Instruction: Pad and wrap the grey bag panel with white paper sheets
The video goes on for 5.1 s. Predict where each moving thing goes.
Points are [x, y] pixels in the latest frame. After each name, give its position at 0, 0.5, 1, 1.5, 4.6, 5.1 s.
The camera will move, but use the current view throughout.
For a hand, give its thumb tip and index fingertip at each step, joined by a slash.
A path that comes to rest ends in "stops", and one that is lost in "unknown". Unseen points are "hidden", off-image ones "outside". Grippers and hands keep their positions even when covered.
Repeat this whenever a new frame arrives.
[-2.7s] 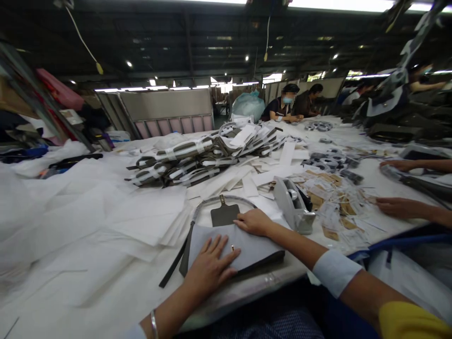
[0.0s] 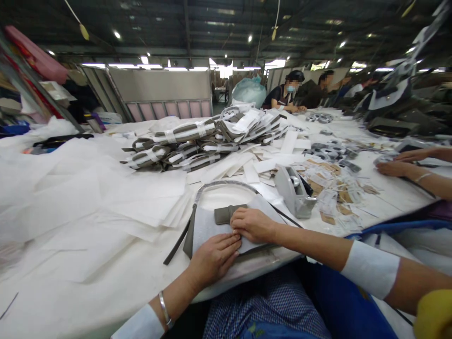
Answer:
flat white foam pad: hidden hidden [221, 170] [222, 232] [231, 230] [246, 223]
white foam roll: hidden hidden hidden hidden outside [280, 281]
left hand: [236, 255]/[245, 243] [235, 254]/[244, 242] [236, 254]/[244, 242] [235, 255]/[242, 242] [243, 253]/[244, 228] [239, 246]/[245, 223]
right hand: [235, 231]/[233, 233] [242, 182]/[237, 177] [229, 165]/[221, 164] [252, 233]/[234, 222] outside [295, 288]/[282, 270]

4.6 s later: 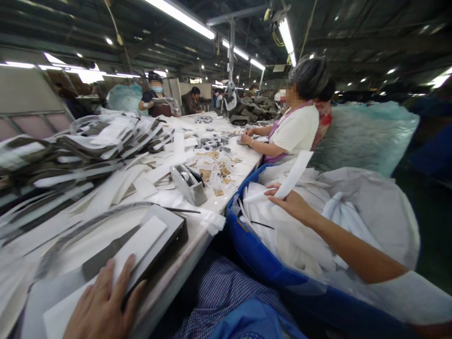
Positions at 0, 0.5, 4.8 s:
grey handbag with white paper cover: [109, 273] [121, 267] [120, 268]
flat white foam pad: [109, 273] [131, 248] [114, 270]
white foam roll: [292, 176] [177, 280] hidden
left hand: [140, 285]/[133, 256] [127, 283]/[131, 249] [131, 278]/[143, 249]
right hand: [271, 196]/[268, 191] [192, 274]/[177, 268] [198, 225]/[194, 232]

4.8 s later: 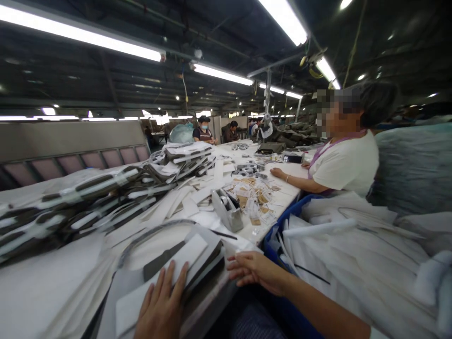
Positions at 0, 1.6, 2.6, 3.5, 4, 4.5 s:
grey handbag with white paper cover: [168, 281] [160, 277] [139, 278] [146, 274] [156, 275] [155, 286]
flat white foam pad: [164, 281] [154, 276] [133, 266] [134, 273] [151, 270] [152, 282]
white foam roll: hidden hidden [168, 254] [175, 256] [188, 265] hidden
thin white wrapping strip: hidden hidden [246, 252] [209, 300] [207, 303] [205, 307]
left hand: [174, 294]/[186, 267] [175, 299]/[173, 271] [149, 289]/[138, 260] [148, 293]/[145, 260] [151, 298]/[167, 264] [164, 301]/[174, 273]
right hand: [236, 254]/[231, 261] [194, 273]/[192, 263] [230, 237]/[227, 239] [182, 285]/[178, 266] unknown

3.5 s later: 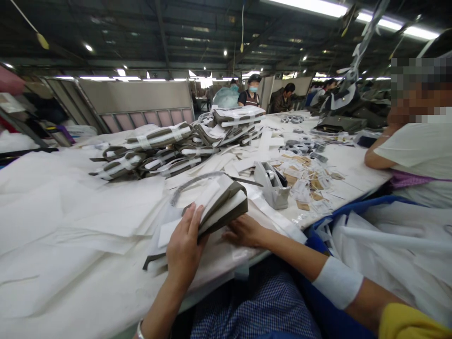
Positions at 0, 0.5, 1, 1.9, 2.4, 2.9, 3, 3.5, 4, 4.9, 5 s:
grey handbag with white paper cover: [199, 217] [206, 220] [204, 228] [204, 229] [203, 233] [203, 230] [204, 232] [204, 231] [202, 233] [205, 230] [205, 229]
flat white foam pad: [191, 213] [202, 215] [202, 224] [204, 227] [203, 229] [203, 228] [203, 229] [202, 229] [200, 233] [202, 228] [203, 228]
white foam roll: [222, 211] [233, 222] hidden hidden hidden hidden hidden hidden hidden hidden hidden
thin white wrapping strip: [244, 254] [245, 257] [246, 260] [231, 201] [223, 196] [220, 190] [230, 197] [235, 222] [239, 235] [239, 227] [240, 227]
left hand: [199, 231]/[200, 206] [201, 235]/[216, 215] [210, 240]/[220, 223] [228, 245]/[228, 225] [226, 247]/[227, 227] [225, 248]/[227, 226] [225, 247]/[227, 226] [220, 247]/[230, 223] [229, 245]/[234, 226] [230, 249]/[235, 227] [238, 247]/[236, 226]

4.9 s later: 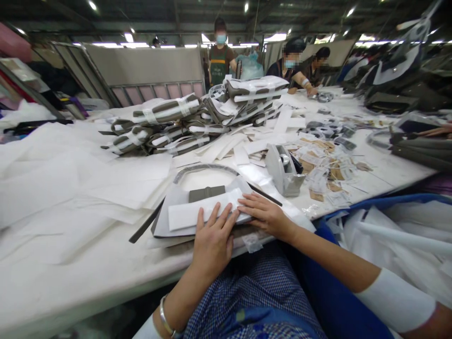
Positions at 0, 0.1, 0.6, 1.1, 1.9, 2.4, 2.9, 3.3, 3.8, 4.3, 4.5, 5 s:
thin white wrapping strip: [244, 212] [245, 212] [243, 215] [242, 212] [242, 213] [240, 206] [241, 206] [239, 204] stops
piece of clear tape: hidden hidden hidden hidden hidden hidden hidden hidden [288, 168] [306, 187] [301, 195] [279, 211]
left hand: [233, 232]/[240, 211] [241, 230]/[241, 211] [238, 223]/[243, 212] [237, 224]/[243, 212] [235, 224]/[240, 217] stops
right hand: [248, 220]/[238, 208] [248, 220]/[239, 208] [266, 249]/[257, 234] [258, 245]/[245, 244] [244, 208]/[240, 211] [237, 206]/[240, 201] [235, 204]/[239, 200] [292, 162]/[291, 165] [292, 155]/[290, 161] [312, 187]/[308, 190] [301, 194]/[302, 196] [284, 218]/[278, 219]

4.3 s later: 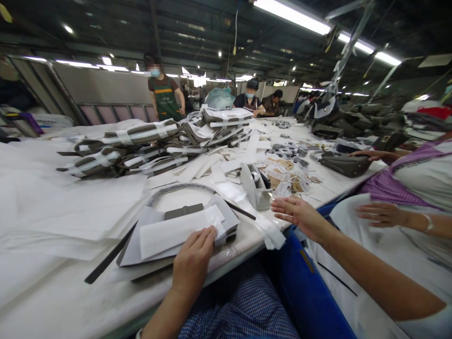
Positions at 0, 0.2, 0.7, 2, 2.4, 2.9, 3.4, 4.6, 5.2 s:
grey handbag with white paper cover: [180, 234] [180, 235] [182, 233] hidden [184, 234] [185, 234] [187, 229] [180, 216] [180, 212]
flat white foam pad: [180, 231] [180, 232] [182, 230] hidden [182, 229] [183, 230] [185, 224] [176, 205] [173, 205]
thin white wrapping strip: [215, 222] [216, 222] [216, 221] [218, 227] [216, 225] [216, 224] [217, 217] [202, 190] [199, 189]
thin white wrapping strip: hidden hidden hidden hidden hidden hidden hidden [265, 226] [234, 215]
piece of clear tape: [271, 201] [270, 208] [250, 224] [214, 227] [212, 221] hidden hidden hidden hidden
right hand: [276, 200]/[273, 203] [270, 207]/[271, 208] [254, 230]/[250, 232] [215, 227]/[214, 220] [208, 214]/[206, 204] [206, 212]/[200, 204] [227, 236]/[212, 224] [249, 216]/[244, 207] [237, 224]/[236, 223]

